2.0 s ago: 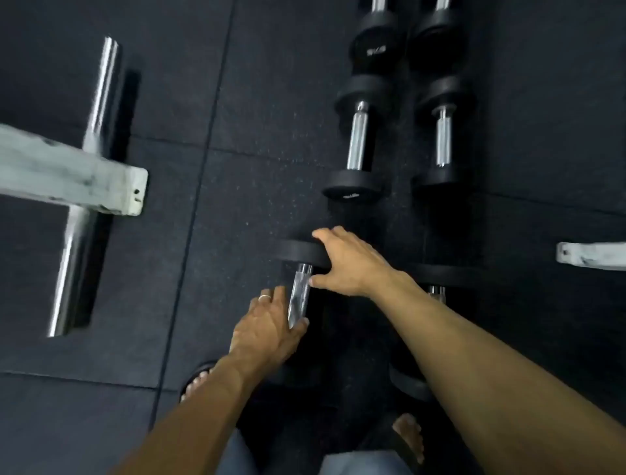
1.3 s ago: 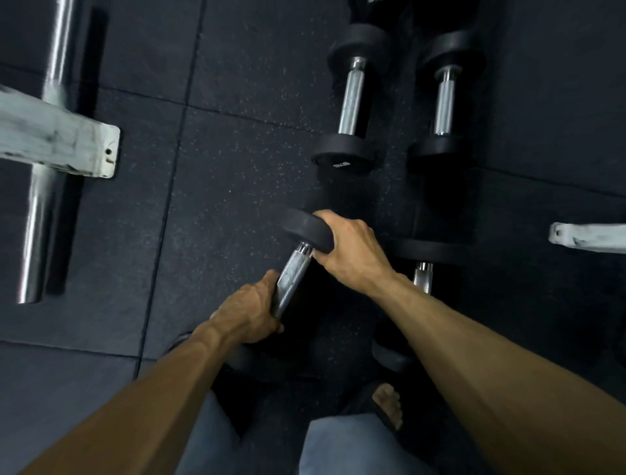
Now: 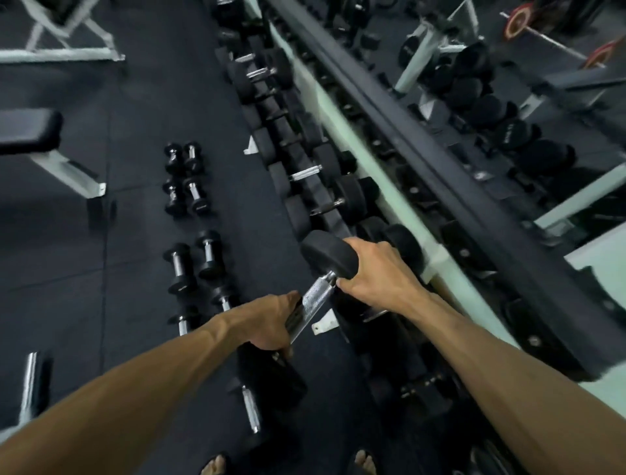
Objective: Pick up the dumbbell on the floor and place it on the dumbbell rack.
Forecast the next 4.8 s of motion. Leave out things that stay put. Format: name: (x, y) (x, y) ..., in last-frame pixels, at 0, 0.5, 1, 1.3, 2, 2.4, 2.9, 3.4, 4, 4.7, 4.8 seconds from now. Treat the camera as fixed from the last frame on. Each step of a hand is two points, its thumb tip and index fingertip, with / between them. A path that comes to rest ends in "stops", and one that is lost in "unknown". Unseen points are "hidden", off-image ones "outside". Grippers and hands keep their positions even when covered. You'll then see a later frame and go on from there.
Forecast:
large black dumbbell with chrome handle: (309, 309) (556, 286) (610, 317) (604, 314) stops
large black dumbbell with chrome handle: (251, 409) (251, 409) (251, 409) (251, 409) (251, 409) (251, 409) (251, 409) (251, 409) (250, 405) (249, 396) (248, 387)
left hand: (294, 351)/(295, 315) (521, 324)/(523, 289) (582, 348)/(573, 312) (575, 343)/(570, 310) (555, 287)/(530, 268) (399, 326)/(379, 298) (273, 427)/(256, 412) (263, 412)/(249, 409) (261, 424)/(247, 418) (250, 421)/(243, 408) (249, 413)/(241, 399)
right hand: (337, 281)/(337, 248) (599, 259)/(594, 234) outside outside (570, 246)/(566, 209) (409, 275)/(397, 237) (278, 372)/(268, 345) (254, 380)/(247, 365) (245, 388)/(232, 379) (250, 376)/(240, 365) (250, 368)/(238, 354)

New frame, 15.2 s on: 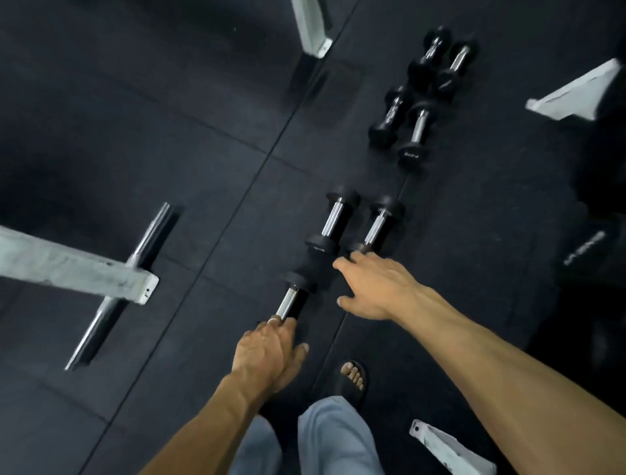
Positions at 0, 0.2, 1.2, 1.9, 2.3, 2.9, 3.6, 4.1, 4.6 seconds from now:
medium black dumbbell with chrome handle: (287, 304) (287, 304) (288, 304) (339, 282) (619, 251) hidden hidden hidden hidden
left hand: (308, 340)/(294, 328) (293, 329)/(283, 321) (279, 324)/(278, 314) (317, 307)/(319, 290) (510, 293)/(504, 256) unknown
right hand: (335, 295)/(336, 262) (306, 291)/(307, 268) (297, 287)/(298, 269) (363, 262)/(371, 235) outside unknown

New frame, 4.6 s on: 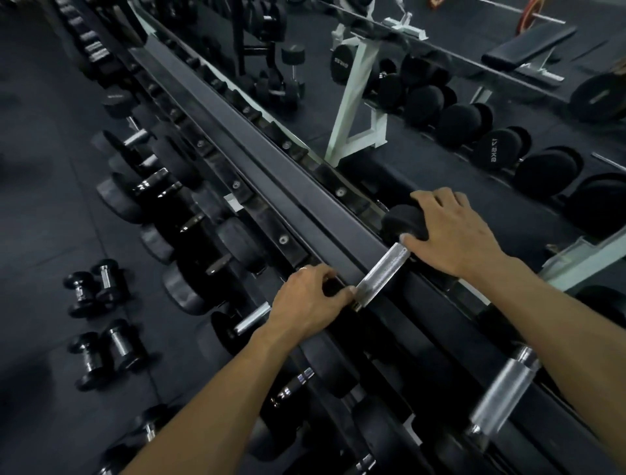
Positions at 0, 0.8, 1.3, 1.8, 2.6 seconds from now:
small black dumbbell with chrome handle: (152, 431) (152, 431) (152, 431) (152, 431) (157, 443)
left hand: (355, 285)/(335, 271) outside outside (142, 461)/(134, 458) (169, 456)/(162, 449)
right hand: (401, 236)/(414, 194) (1, 421)/(8, 360) (40, 434)/(33, 406) (131, 434)/(124, 414) (148, 428)/(140, 417)

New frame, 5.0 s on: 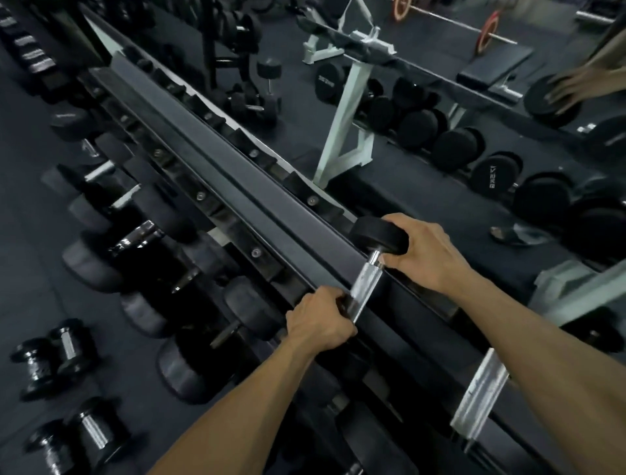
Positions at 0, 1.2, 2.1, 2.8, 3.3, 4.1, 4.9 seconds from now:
small black dumbbell with chrome handle: (363, 290) (344, 296) hidden hidden hidden hidden hidden
left hand: (354, 331)/(352, 306) (281, 298)/(259, 278) outside outside outside outside outside
right hand: (381, 258)/(374, 227) (280, 244)/(285, 200) outside outside outside outside outside

